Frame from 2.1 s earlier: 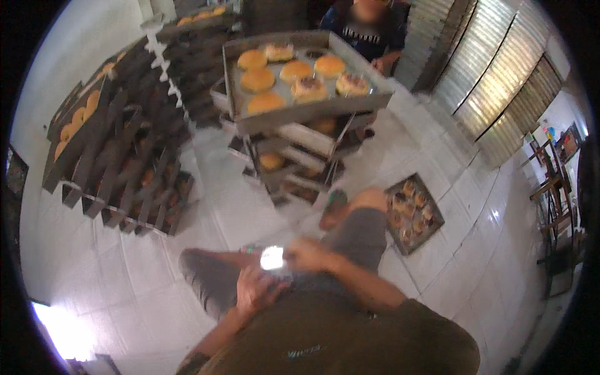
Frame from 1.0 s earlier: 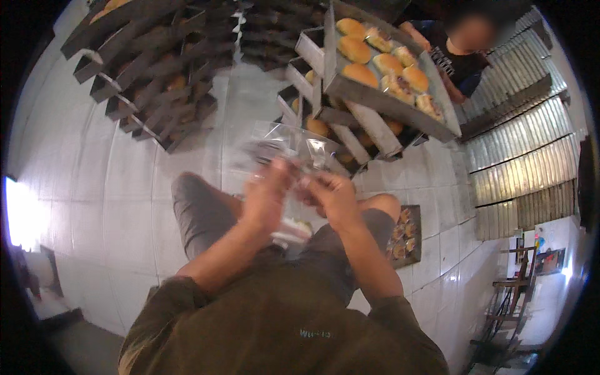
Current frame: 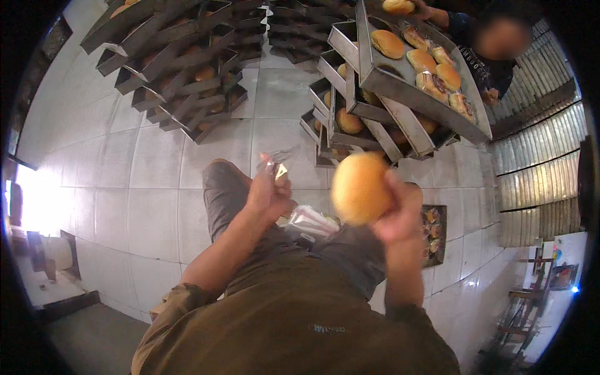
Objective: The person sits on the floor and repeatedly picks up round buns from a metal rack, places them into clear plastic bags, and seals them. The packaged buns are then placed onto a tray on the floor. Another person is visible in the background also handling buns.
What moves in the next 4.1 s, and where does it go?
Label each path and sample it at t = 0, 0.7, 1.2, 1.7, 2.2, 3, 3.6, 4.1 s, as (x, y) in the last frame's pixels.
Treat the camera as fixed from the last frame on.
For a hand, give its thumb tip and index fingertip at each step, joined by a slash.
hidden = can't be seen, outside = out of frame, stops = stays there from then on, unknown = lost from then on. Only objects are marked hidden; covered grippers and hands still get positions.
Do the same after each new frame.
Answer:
round golden bun: (361, 187) (329, 175) (292, 172) (319, 173) (323, 181) (382, 245) (370, 244) (367, 241)
clear printed plastic bag: (279, 165) (293, 135) (289, 155) (316, 185) (318, 202) (368, 264) (371, 238) (368, 236)
left hand: (263, 156)/(278, 169) (339, 189)/(326, 158) (268, 164)/(302, 161) (308, 204)/(313, 211) (294, 156)/(341, 169) (348, 190)/(398, 220) (369, 210)/(365, 214) (373, 205)/(369, 207)
right hand: (402, 167)/(382, 157) (363, 180)/(340, 169) (289, 211)/(303, 178) (338, 194)/(341, 183) (361, 243)/(364, 237) (389, 262)/(407, 238) (403, 243)/(399, 242) (412, 236)/(403, 231)

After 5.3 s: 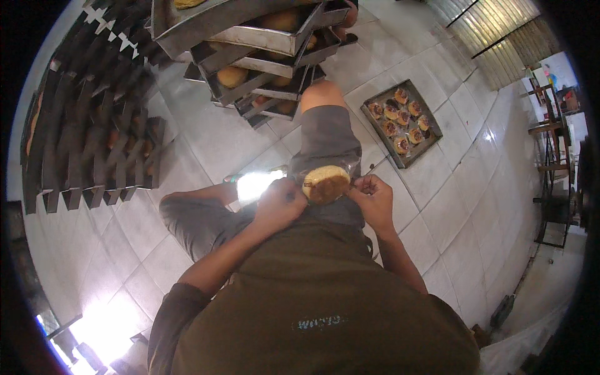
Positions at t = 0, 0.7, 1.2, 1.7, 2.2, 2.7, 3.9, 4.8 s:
round golden bun: (326, 184) outside (192, 12) stops
round golden bun: (189, 3) (189, 3) (189, 3) (189, 3) outside (211, 146) (218, 149) (245, 152)
clear printed plastic bag: (326, 184) outside (192, 12) stops
clear printed plastic bag: hidden hidden hidden (229, 172) (225, 174) (203, 153) (209, 139) (245, 176)
left hand: (302, 194)/(295, 190) (256, 187)/(254, 183) (264, 214)/(257, 211) (210, 164)/(213, 166) (214, 163)/(221, 171) (190, 155)/(201, 155) (192, 158)/(218, 139) (198, 144)/(250, 121)
right hand: (352, 188)/(355, 181) outside (270, 202)/(271, 195) (258, 177)/(256, 167) outside (203, 155)/(207, 115) (221, 182)/(213, 158) (258, 197)/(252, 179)

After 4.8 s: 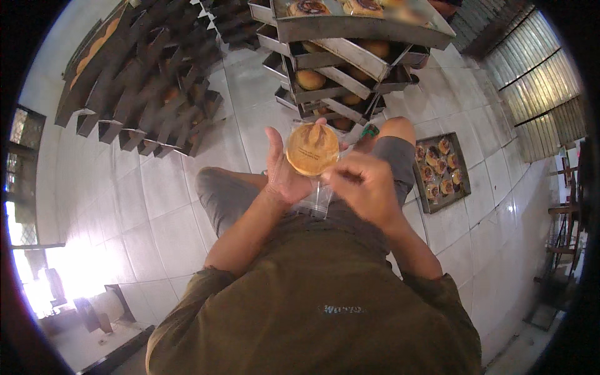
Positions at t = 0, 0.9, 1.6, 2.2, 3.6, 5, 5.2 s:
round golden bun: (312, 149) (307, 139) (316, 129) (375, 184) (374, 190) (365, 167) (371, 20)
clear printed plastic bag: (312, 169) (307, 145) (317, 141) (382, 173) (378, 183) (365, 167) (368, 17)
left hand: (274, 126)/(328, 123) (275, 118)/(306, 120) (285, 108)/(322, 110) (362, 169)/(360, 165) (362, 162)/(358, 163) (332, 176)/(330, 175) (303, 192)/(302, 185)
right hand: (321, 190)/(320, 173) (295, 222)/(300, 218) (308, 181)/(311, 177) (393, 190)/(392, 185) (402, 173)/(396, 176) (356, 174)/(361, 158) (366, 44)/(372, 9)

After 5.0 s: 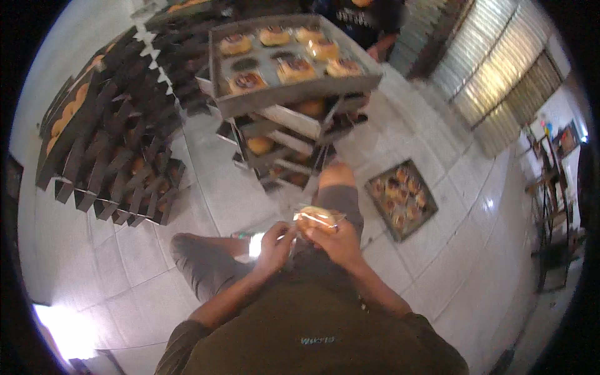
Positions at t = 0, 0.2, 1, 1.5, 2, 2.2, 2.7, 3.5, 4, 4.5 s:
round golden bun: (247, 82) (247, 82) (247, 82) (344, 176) (414, 217) (407, 218) (390, 215) (392, 210) stops
round golden bun: (317, 220) (295, 91) (230, 63) (295, 120) (413, 182) (408, 189) (396, 188) stops
clear printed plastic bag: (247, 82) (247, 82) (247, 82) (344, 176) (414, 217) (407, 218) (390, 215) (392, 210) stops
clear printed plastic bag: (317, 220) (293, 88) (230, 63) (295, 120) (413, 182) (408, 189) (396, 188) stops
metal baking tray: (289, 62) (289, 62) (279, 63) (331, 105) (434, 190) (425, 199) (410, 199) (410, 193) stops
left hand: (291, 233)/(290, 231) (269, 250)/(267, 243) (275, 259)/(274, 247) (234, 251)/(233, 244) (165, 269)/(160, 268) (166, 282)/(161, 281) (153, 292)/(146, 291) (264, 265)/(266, 259) (258, 260)/(257, 250) (265, 261)/(265, 257)
right hand: (309, 229)/(312, 213) (295, 113)/(296, 79) (258, 73)/(251, 92) (387, 199)/(374, 190) (424, 231)/(420, 225) (416, 226)/(412, 224) (397, 222)/(393, 226) (299, 240)/(301, 224) (274, 274)/(276, 261) (277, 247)/(281, 235)

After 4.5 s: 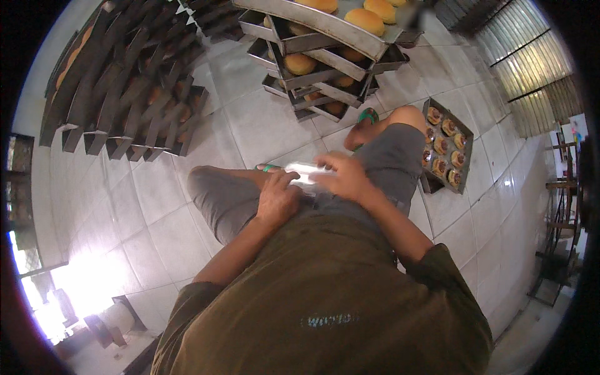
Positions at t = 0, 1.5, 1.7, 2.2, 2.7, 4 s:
round golden bun: (364, 22) (364, 22) (364, 22) (364, 22) (371, 25) (289, 122)
clear printed plastic bag: hidden (226, 194) (246, 200) (212, 196) (212, 186) (249, 109)
left hand: (297, 193)/(298, 189) (209, 189)/(215, 191) (226, 187)/(232, 191) (194, 193)/(200, 192) (203, 176)/(213, 178) (270, 149)/(251, 124)
right hand: (313, 178)/(317, 165) (293, 174)/(298, 170) (278, 171)/(280, 178) (310, 178)/(318, 160) (349, 9)/(354, 5) (292, 149)/(288, 122)

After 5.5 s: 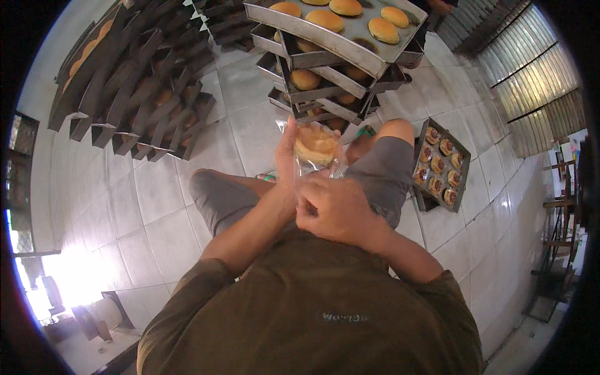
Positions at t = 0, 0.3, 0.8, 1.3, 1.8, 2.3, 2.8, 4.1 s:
round golden bun: (316, 145) (377, 181) (374, 202) (370, 196) (360, 193) (361, 38) stops
round golden bun: (383, 30) (383, 30) (383, 30) (383, 30) (383, 30) (383, 30) (383, 30) (313, 138)
clear printed plastic bag: (316, 155) (366, 200) (376, 190) (371, 196) (360, 193) (366, 40) (358, 41) (358, 41)
clear printed plastic bag: hidden hidden hidden hidden hidden (288, 178) (281, 147) (282, 130)
left hand: (274, 124)/(319, 126) (330, 142)/(377, 157) (361, 168)/(357, 170) (341, 200)/(337, 203) (336, 200)/(328, 186) (276, 171)/(274, 172) (261, 146)/(266, 154) (252, 130)/(276, 136)
right hand: (304, 223)/(309, 214) (385, 199)/(402, 156) (400, 182)/(396, 185) (390, 214)/(390, 219) (358, 204)/(363, 188) (357, 62)/(366, 34) (302, 155)/(308, 161) (315, 154)/(333, 122)

